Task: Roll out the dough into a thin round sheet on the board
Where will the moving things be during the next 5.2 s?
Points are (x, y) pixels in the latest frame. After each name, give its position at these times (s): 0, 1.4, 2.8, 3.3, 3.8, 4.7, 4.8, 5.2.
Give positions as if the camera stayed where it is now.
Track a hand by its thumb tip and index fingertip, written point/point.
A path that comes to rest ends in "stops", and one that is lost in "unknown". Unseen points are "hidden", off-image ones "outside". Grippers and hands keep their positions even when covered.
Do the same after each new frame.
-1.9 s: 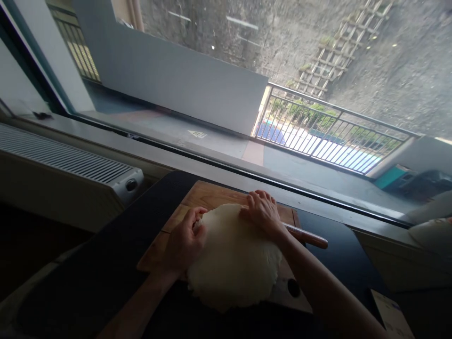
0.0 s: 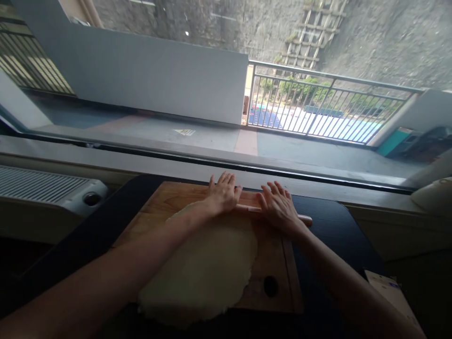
pale round dough sheet: (201, 259) (201, 259) (213, 254) (204, 248) (201, 255) stops
wooden rolling pin with red label: (260, 212) (261, 229) (253, 203) (268, 249) (249, 234) (235, 245) (235, 244) (236, 233)
left hand: (242, 189)/(237, 178) (241, 227)/(242, 203) (192, 220)/(190, 217) (190, 206)/(187, 204) (229, 218)/(230, 202) (215, 242)/(217, 220) (220, 234)/(220, 209) (220, 223)/(220, 202)
right hand: (260, 198)/(264, 189) (257, 241)/(257, 212) (254, 227)/(252, 217) (276, 237)/(281, 244) (252, 214)/(252, 216) (251, 231)/(248, 219) (246, 224)/(244, 216) (246, 213)/(246, 206)

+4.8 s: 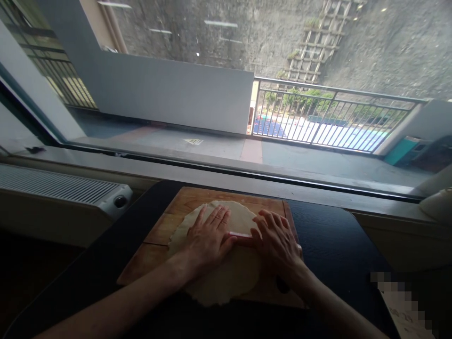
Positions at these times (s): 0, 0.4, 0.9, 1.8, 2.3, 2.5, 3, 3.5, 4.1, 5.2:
wooden rolling pin with red label: (249, 239) (248, 229) (249, 224) (246, 203) (246, 207) (244, 213) (244, 208) (243, 202) (242, 203) (217, 213)
left hand: (235, 229)/(234, 208) (235, 220)/(233, 203) (237, 213)/(234, 198) (238, 199)/(233, 187) (241, 212)/(238, 193) (244, 225)/(242, 201) (244, 220)/(241, 197) (243, 210)/(239, 192) (238, 209)/(234, 203) (212, 217)/(215, 201)
right hand: (258, 221)/(256, 214) (258, 212)/(256, 206) (260, 205)/(258, 202) (256, 183)/(257, 181) (256, 190)/(256, 186) (261, 198)/(258, 191) (257, 188)/(256, 185) (254, 180)/(252, 180) (257, 175)/(257, 181) (224, 185)/(224, 179)

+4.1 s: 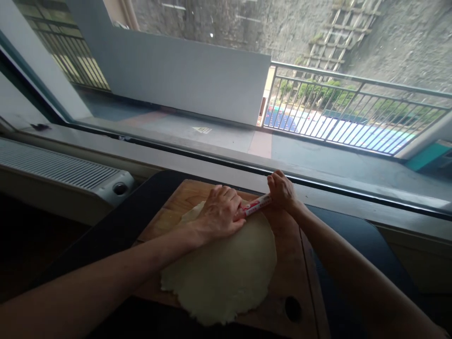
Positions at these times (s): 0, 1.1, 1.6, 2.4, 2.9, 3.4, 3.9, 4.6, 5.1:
pale round dough sheet: (221, 259) (221, 259) (221, 259) (221, 259) (219, 256) (222, 255) (228, 249) stops
wooden rolling pin with red label: (250, 207) (221, 217) (224, 223) (228, 217) (257, 200) (259, 228) (262, 272) (264, 250) (266, 245)
left hand: (246, 216)/(241, 207) (215, 222)/(219, 202) (218, 236)/(224, 212) (185, 200)/(180, 221) (182, 236)/(179, 235) (202, 202)/(202, 204) (247, 246)/(252, 225) (257, 245)/(259, 217) (252, 244)/(256, 216)
right hand: (270, 176)/(268, 182) (231, 184)/(231, 177) (238, 190)/(235, 182) unknown

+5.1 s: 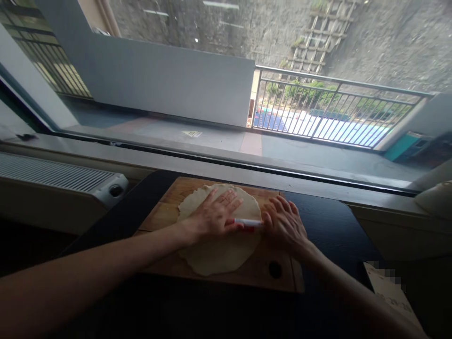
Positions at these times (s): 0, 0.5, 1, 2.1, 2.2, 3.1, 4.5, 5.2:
wooden rolling pin with red label: (251, 224) (252, 220) (250, 217) (245, 202) (246, 201) (245, 198) (244, 196) (275, 203)
left hand: (238, 223)/(242, 202) (237, 220)/(241, 200) (238, 220)/(241, 196) (237, 189)/(235, 176) (236, 185)/(234, 174) (240, 194)/(240, 177) (245, 249)/(239, 234) (230, 265)/(232, 268)
right hand: (266, 213)/(264, 204) (264, 212)/(265, 200) (261, 209)/(263, 196) (258, 187)/(261, 175) (258, 183)/(261, 172) (255, 184)/(257, 175) (258, 202)/(258, 198) (293, 223)/(294, 220)

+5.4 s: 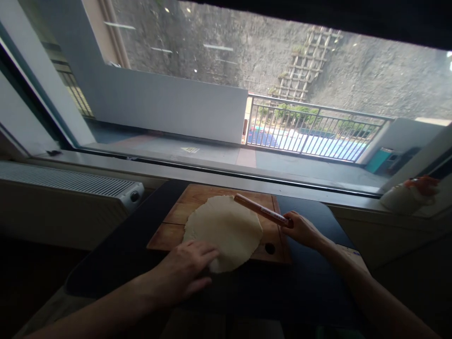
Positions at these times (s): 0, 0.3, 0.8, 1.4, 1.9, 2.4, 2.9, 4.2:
pale round dough sheet: (223, 233) (223, 233) (223, 233) (223, 233) (223, 233) (222, 230) (229, 221) (226, 221)
wooden rolling pin with red label: (269, 215) (249, 228) (244, 215) (246, 224) (245, 211) (279, 222) (277, 223) (238, 207)
right hand: (283, 228)/(282, 225) (263, 240)/(262, 235) (258, 206)/(260, 200) (251, 231)/(254, 212) (256, 214)/(254, 205) (295, 234)/(291, 229) (291, 235)/(289, 230) (253, 197)/(253, 196)

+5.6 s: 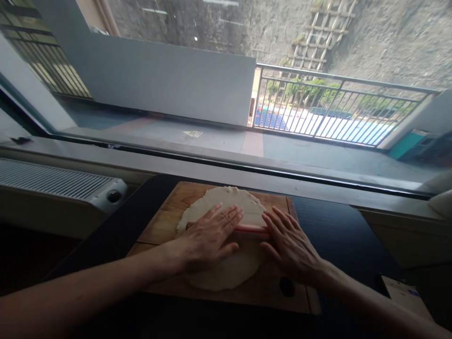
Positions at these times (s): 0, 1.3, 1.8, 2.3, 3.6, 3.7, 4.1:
pale round dough sheet: (223, 238) (222, 233) (221, 234) (212, 262) (208, 254) (209, 255) (211, 244)
wooden rolling pin with red label: (244, 230) (269, 199) (283, 210) (253, 244) (225, 242) (222, 251) (228, 234)
left hand: (237, 240)/(244, 213) (269, 264)/(267, 250) (267, 253)/(266, 248) (199, 287)/(201, 273) (203, 207)/(196, 205) (204, 211)/(196, 209) (219, 194)/(220, 185)
right hand: (262, 239)/(262, 212) (294, 224)/(291, 217) (313, 238)/(312, 234) (296, 270)/(294, 263) (255, 241)/(255, 233) (251, 255)/(253, 245) (249, 251)/(256, 241)

